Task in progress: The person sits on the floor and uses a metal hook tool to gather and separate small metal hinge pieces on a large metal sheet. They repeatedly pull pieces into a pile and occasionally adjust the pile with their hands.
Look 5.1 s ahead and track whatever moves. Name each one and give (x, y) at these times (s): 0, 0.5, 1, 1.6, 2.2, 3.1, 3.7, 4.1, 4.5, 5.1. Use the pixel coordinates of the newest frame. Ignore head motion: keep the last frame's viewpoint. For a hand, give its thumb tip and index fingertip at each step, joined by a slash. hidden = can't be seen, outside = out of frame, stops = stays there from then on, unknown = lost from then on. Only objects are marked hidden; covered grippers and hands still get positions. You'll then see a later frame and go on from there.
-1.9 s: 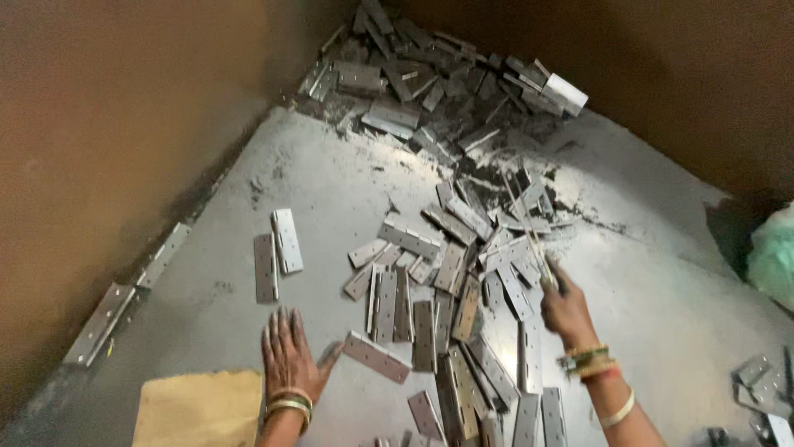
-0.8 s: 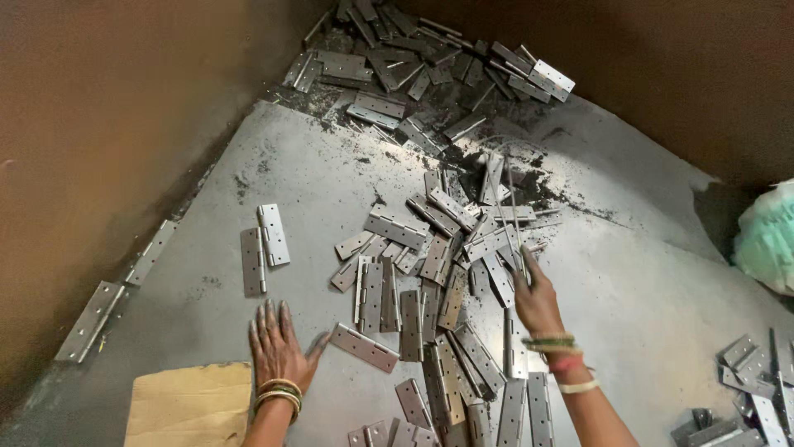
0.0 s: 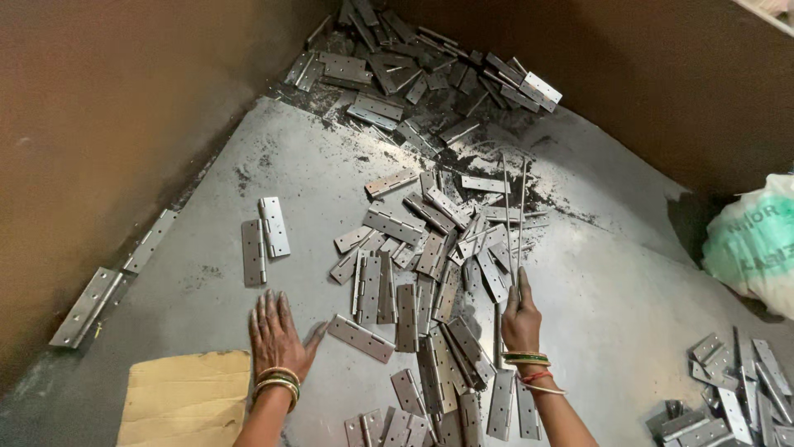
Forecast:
long two-pronged metal hook tool: (514, 223) (510, 227) (477, 345) (508, 208) (522, 234) (500, 278) (551, 280) (491, 270) (459, 217) (444, 347)
steel hinge: (361, 339) (361, 339) (361, 339) (361, 339) (361, 339) (361, 339) (361, 339) (361, 339) (361, 339) (342, 355)
right hand: (509, 289)/(518, 267) (505, 298)/(515, 275) (504, 378)/(509, 356) (523, 272)/(529, 253) (530, 307)/(536, 290) (512, 362)/(518, 346) (549, 344)/(552, 335) (510, 357)/(513, 338) (461, 293)/(468, 275) (481, 385)/(481, 364)

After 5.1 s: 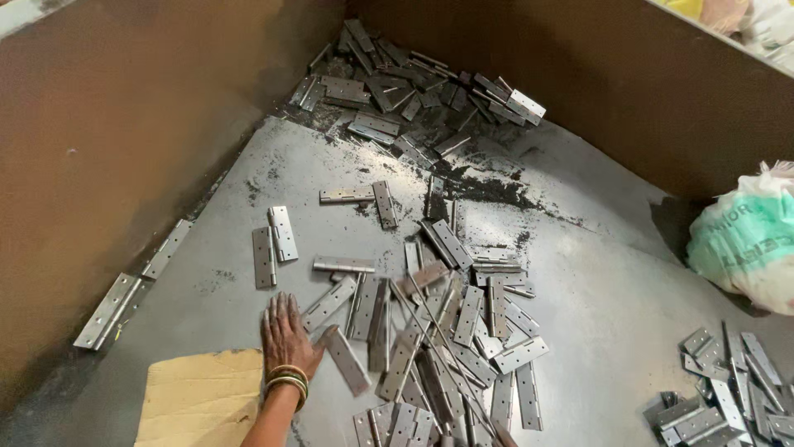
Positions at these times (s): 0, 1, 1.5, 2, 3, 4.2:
long two-pronged metal hook tool: (444, 354) (491, 299) (448, 239) (402, 220) (318, 244) (483, 398)
steel hinge: (346, 195) (346, 195) (346, 195) (346, 195) (309, 288) hidden
steel hinge: (346, 361) (316, 386) (316, 386) (316, 386) (316, 386) hidden
left hand: (335, 326)/(287, 293) (336, 322)/(288, 289) (334, 320)/(286, 288) (334, 320)/(285, 288) (329, 320)/(267, 288) (406, 372)/(370, 336)
right hand: (481, 389)/(480, 369) (515, 375)/(520, 352) (477, 321)/(478, 293) (430, 292)/(430, 267) (375, 315)/(370, 288) outside

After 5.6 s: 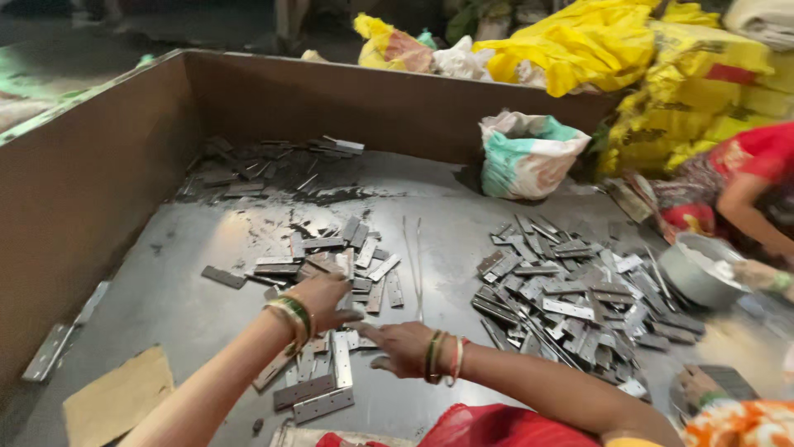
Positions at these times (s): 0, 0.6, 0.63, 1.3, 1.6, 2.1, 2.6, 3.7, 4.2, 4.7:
left hand: (359, 318)/(344, 291) (298, 354)/(303, 339) (298, 354)/(303, 338) (342, 358)/(334, 358) (333, 365)/(321, 359) (339, 402)/(341, 378) (312, 344)/(300, 334) (316, 333)/(303, 336) unknown
right hand: (374, 367)/(355, 323) (332, 364)/(306, 363) (332, 364)/(307, 364) (357, 353)/(342, 351) (350, 360)/(329, 359) (370, 394)/(349, 400) (448, 384)/(427, 362) (383, 359)/(390, 338) (364, 328)/(371, 324) (345, 352)/(341, 326)

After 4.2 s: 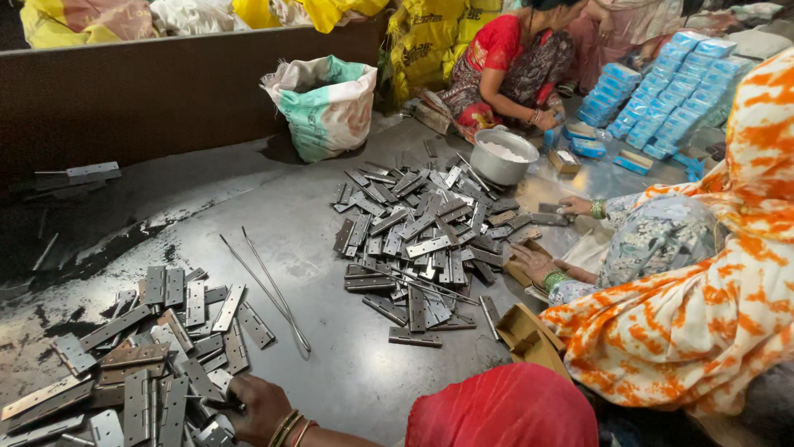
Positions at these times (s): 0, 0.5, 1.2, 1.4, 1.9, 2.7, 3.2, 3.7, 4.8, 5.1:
bunch of steel hinges: hidden hidden hidden hidden hidden outside (193, 442) (217, 428) (177, 409) (219, 433)
right hand: (231, 411)/(238, 400) outside/(202, 424) (223, 432)/(222, 406) (266, 379)/(274, 373) (384, 267)/(381, 278) outside/(203, 444) (194, 443)/(192, 429) (217, 435)/(221, 420) (190, 411)/(170, 392) (216, 434)/(200, 420)

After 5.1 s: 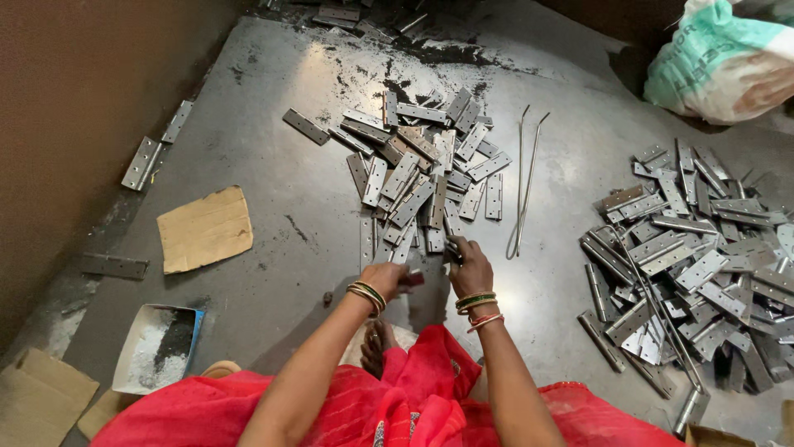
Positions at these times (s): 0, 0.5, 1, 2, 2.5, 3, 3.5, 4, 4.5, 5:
bunch of steel hinges: (453, 252) (432, 253) (406, 247) hidden hidden hidden hidden hidden hidden hidden
bunch of steel hinges: hidden hidden hidden hidden hidden hidden (384, 249) (359, 209) (357, 229) (369, 239)
left hand: (413, 288)/(405, 277) (425, 259)/(423, 241) (416, 254)/(402, 236) (394, 259)/(383, 234) (396, 254)/(375, 224) (384, 259)/(369, 223) (382, 248)/(370, 241) (351, 202)/(350, 202) (358, 205)/(365, 217) (375, 253)/(353, 239)
right hand: (451, 251)/(450, 232) (433, 262)/(435, 226) (419, 263)/(416, 236) (545, 228)/(561, 217) (403, 202)/(444, 179) (412, 228)/(429, 184) (419, 233)/(440, 209) (421, 240)/(437, 217) (420, 246)/(439, 220) (419, 253)/(434, 230)

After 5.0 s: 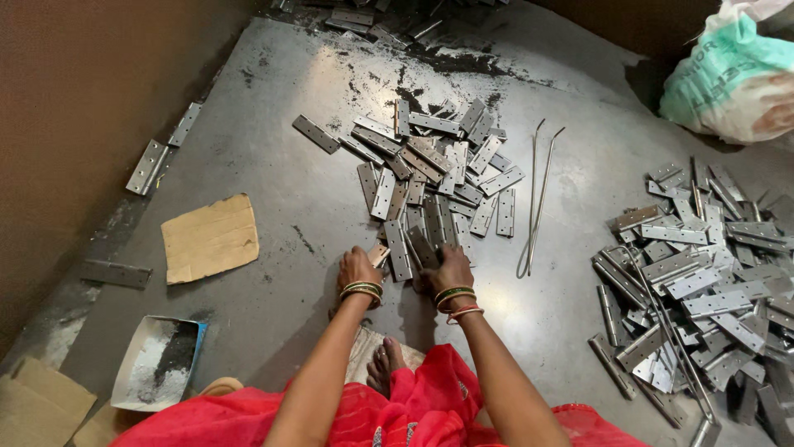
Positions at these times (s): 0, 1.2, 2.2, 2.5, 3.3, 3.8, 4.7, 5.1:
bunch of steel hinges: (375, 257) (335, 261) (331, 234) (334, 235) (349, 233) (387, 238) (415, 241) (398, 242)
left hand: (380, 272)/(358, 256) (327, 264)/(313, 256) (328, 221)/(313, 224) (335, 214)/(318, 231) (334, 214)/(340, 216) (374, 224)/(379, 224) (409, 228)/(404, 224) (389, 221)/(388, 221)
right hand: (425, 273)/(441, 250) (406, 247)/(408, 242) (424, 256)/(423, 242) (402, 257)/(400, 242) (401, 286)/(401, 277) (442, 252)/(451, 253) (423, 267)/(422, 254) (439, 266)/(438, 255)

